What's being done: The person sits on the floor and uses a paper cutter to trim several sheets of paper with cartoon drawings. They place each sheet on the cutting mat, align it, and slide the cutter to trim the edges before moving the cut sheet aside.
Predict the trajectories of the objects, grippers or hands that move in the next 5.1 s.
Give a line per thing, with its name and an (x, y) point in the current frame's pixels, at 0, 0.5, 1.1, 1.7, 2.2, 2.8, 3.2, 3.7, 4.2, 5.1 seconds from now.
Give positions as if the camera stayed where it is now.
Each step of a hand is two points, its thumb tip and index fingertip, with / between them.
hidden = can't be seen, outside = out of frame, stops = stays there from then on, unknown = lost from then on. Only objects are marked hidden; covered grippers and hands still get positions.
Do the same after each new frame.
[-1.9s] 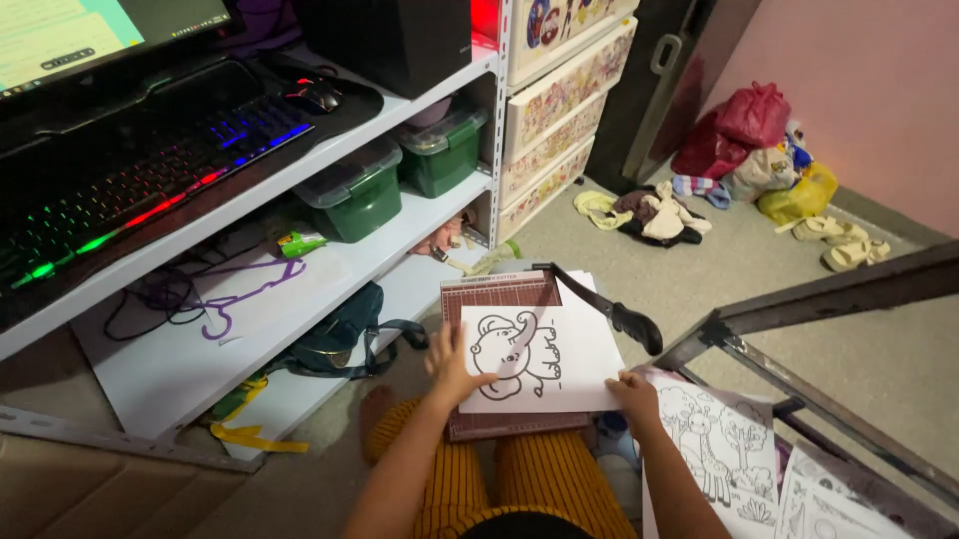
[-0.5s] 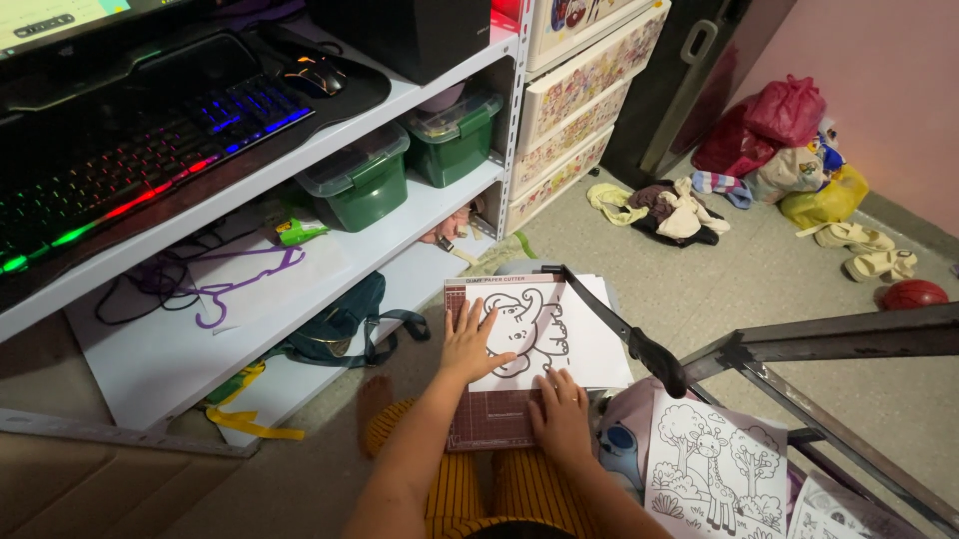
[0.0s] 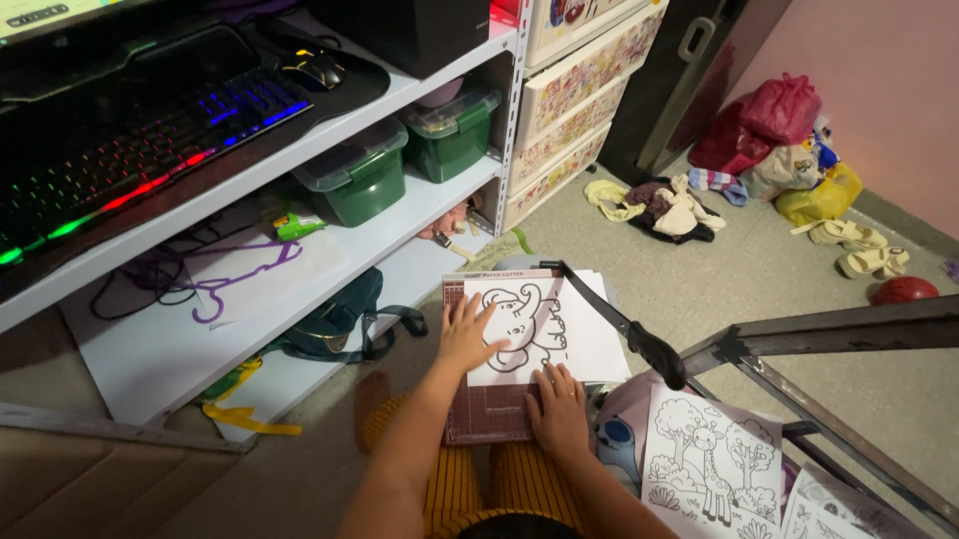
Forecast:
paper cutter's black-handled blade arm: (623, 325) (623, 325) (623, 325) (623, 325) (623, 325) (623, 325) (623, 325) (623, 333) (589, 381) (587, 390)
left hand: (510, 339)/(495, 301) (456, 310)/(483, 305) (448, 312)/(482, 305) (446, 312)/(483, 299) (503, 322)/(487, 293) (514, 327)/(522, 297) (548, 337)/(524, 296) (549, 343)/(531, 295) (555, 343)/(534, 296) (486, 406)/(475, 362)
right hand: (529, 395)/(534, 372) (529, 396)/(533, 375) (529, 394)/(540, 368) (530, 394)/(542, 366) (530, 395)/(542, 367) (529, 392)/(541, 365) (548, 385)/(541, 381) (676, 353)/(662, 346) (606, 480)/(608, 491) (613, 492)/(612, 491)

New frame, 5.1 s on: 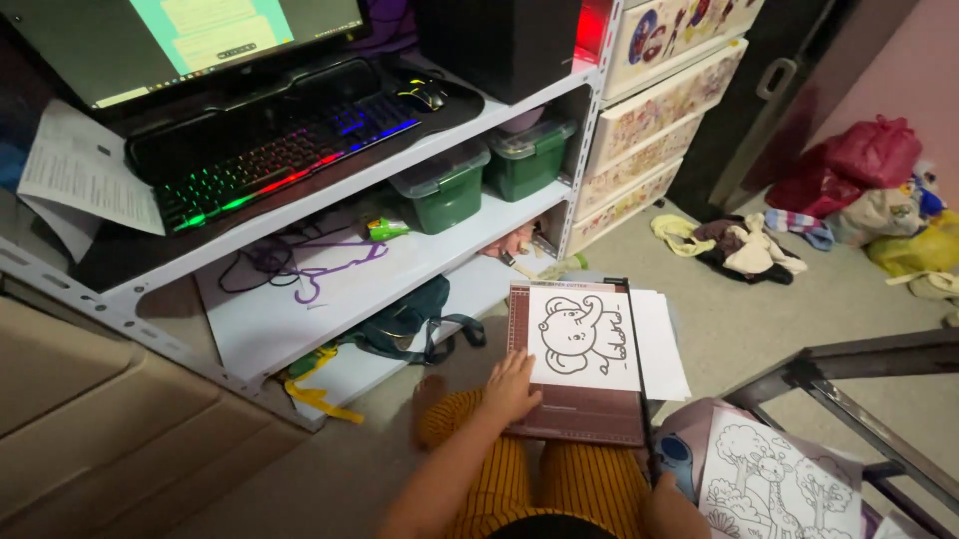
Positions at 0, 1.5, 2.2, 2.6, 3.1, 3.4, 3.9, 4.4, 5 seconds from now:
elephant drawing sheet: (583, 337) (753, 525) outside outside stops
left hand: (542, 393)/(534, 351) (641, 490)/(665, 476) (559, 454)/(577, 402) (555, 450)/(574, 401) stops
right hand: (662, 495)/(662, 497) (746, 529)/(741, 534) outside (790, 506)/(843, 519) (796, 505)/(851, 519) (717, 462)/(766, 462) (682, 468)/(733, 464) (684, 466)/(727, 466) (696, 431)/(732, 430)

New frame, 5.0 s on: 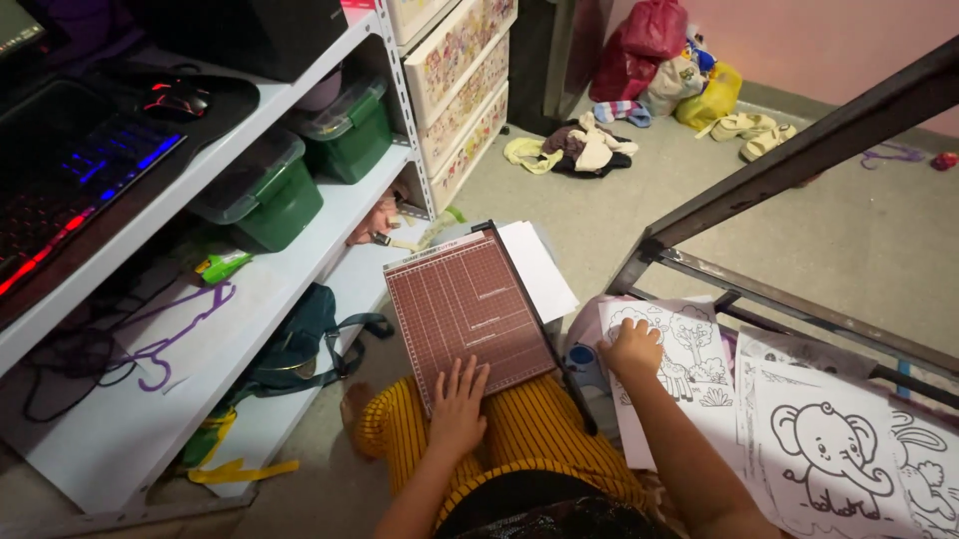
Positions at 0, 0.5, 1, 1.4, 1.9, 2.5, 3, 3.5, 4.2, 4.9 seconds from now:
giraffe drawing sheet: (670, 370) (672, 371) (671, 372) (673, 373) (671, 374) (672, 374) (673, 376) (673, 377) (546, 377) (455, 344)
left hand: (485, 416)/(488, 364) (483, 416)/(488, 366) (482, 415)/(488, 365) (483, 418)/(487, 367) (482, 417)/(486, 365) (480, 416)/(485, 366) (480, 417)/(486, 367) (480, 417)/(486, 367) (468, 376)/(466, 351) (432, 391)/(398, 370)
right hand: (597, 341)/(624, 326) (625, 340)/(622, 357) (599, 344)/(617, 342) (604, 343)/(620, 336) (592, 331)/(608, 302) (594, 326)/(605, 301) (596, 329)/(603, 302) (608, 319)/(606, 307) (474, 422)/(469, 407) (569, 408)/(571, 372)

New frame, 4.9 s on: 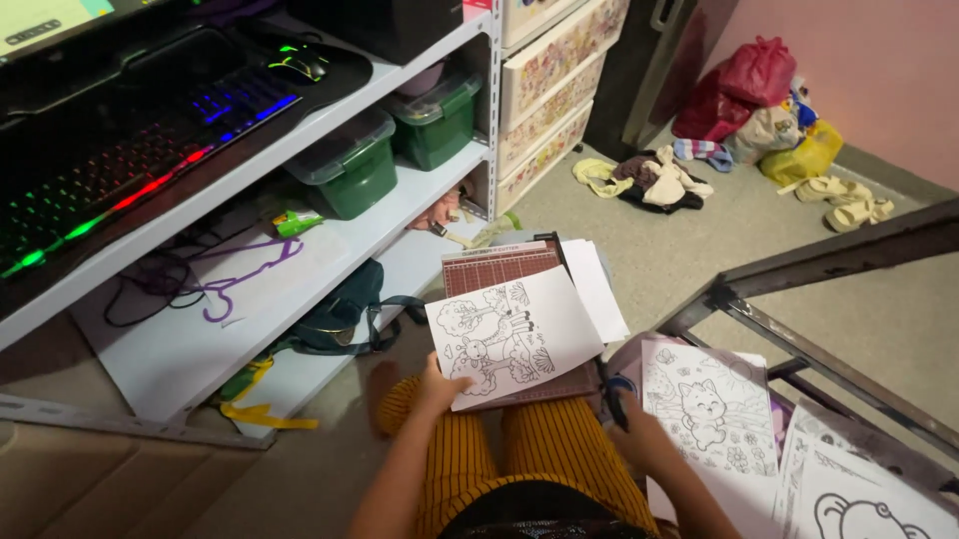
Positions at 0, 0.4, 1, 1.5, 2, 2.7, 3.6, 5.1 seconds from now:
giraffe drawing sheet: (511, 338) (510, 338) (537, 309) (539, 295) (535, 290) (528, 293) stops
paper cutter's black-handled blade arm: (596, 353) (608, 272) stops
left hand: (473, 380)/(443, 353) (474, 385)/(441, 351) (516, 339)/(487, 305) (516, 323)/(492, 287) (503, 300)/(486, 269) stops
right hand: (610, 428)/(616, 393) (615, 291)/(643, 269) (531, 380)/(537, 347) (533, 356)/(539, 328) (535, 348)/(536, 323) (536, 352)/(524, 332) (534, 350)/(526, 329) (529, 350)/(531, 321)

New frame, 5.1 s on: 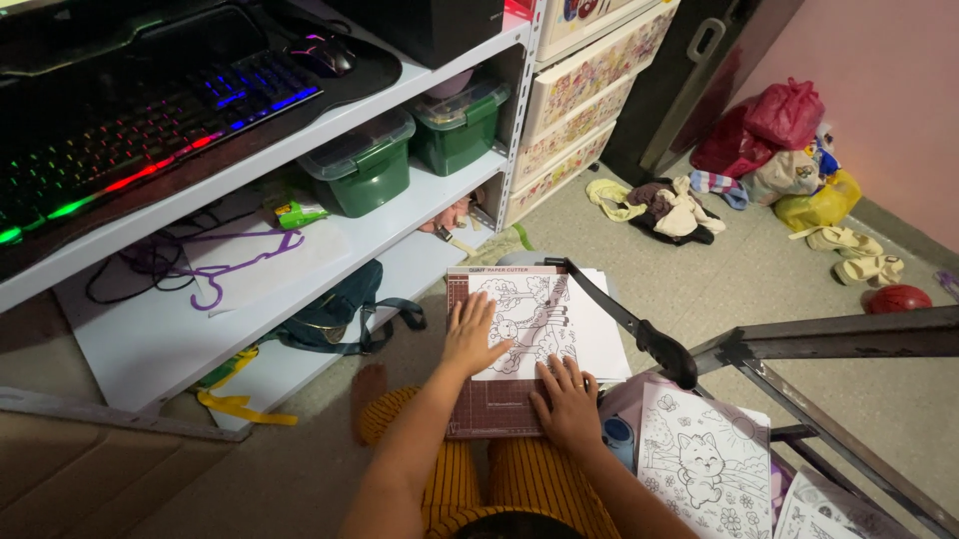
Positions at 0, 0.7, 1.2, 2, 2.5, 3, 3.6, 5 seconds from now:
paper cutter's black-handled blade arm: (631, 322) (631, 322) (631, 322) (631, 322) (631, 322) (631, 322) (627, 342) (595, 383)
left hand: (515, 339)/(494, 296) (515, 345)/(496, 302) (515, 346)/(495, 302) (515, 345)/(496, 303) (532, 361)/(521, 316) (541, 356)/(527, 317) (538, 357)/(526, 320) (496, 391)/(477, 333)
right hand: (531, 393)/(537, 362) (532, 393)/(538, 363) (533, 393)/(538, 362) (533, 394)/(539, 363) (533, 394)/(540, 362) (558, 383)/(555, 359) (645, 369)/(643, 375) (561, 451)/(579, 409)

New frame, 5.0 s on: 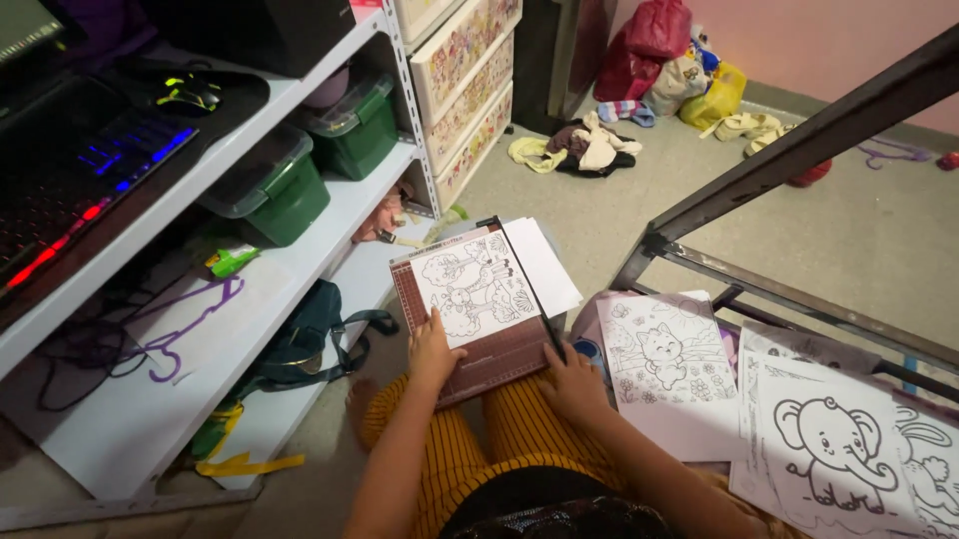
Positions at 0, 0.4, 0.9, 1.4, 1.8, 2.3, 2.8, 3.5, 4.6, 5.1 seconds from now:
giraffe drawing sheet: (474, 289) (478, 287) (634, 334) (855, 397) (822, 441) stops
cat drawing sheet: (670, 370) (670, 370) (670, 370) (670, 370) (670, 370) (670, 370) (670, 370) (676, 365) (682, 362) (698, 363)
left hand: (467, 355)/(433, 309) (467, 355)/(434, 311) (466, 352)/(421, 310) (470, 352)/(430, 318) (469, 356)/(430, 320) (467, 354)/(429, 320) (466, 352)/(431, 321) (466, 355)/(437, 329) (609, 359)/(597, 344) (644, 366)/(644, 365)
right hand: (538, 385)/(544, 343) (508, 361)/(516, 323) (689, 359)/(685, 343) (859, 432)/(865, 453) (730, 450)/(745, 430) (691, 387)/(727, 379) (697, 388)/(729, 372) (607, 394)/(637, 376) (641, 390)/(643, 395) (637, 393)/(642, 391)

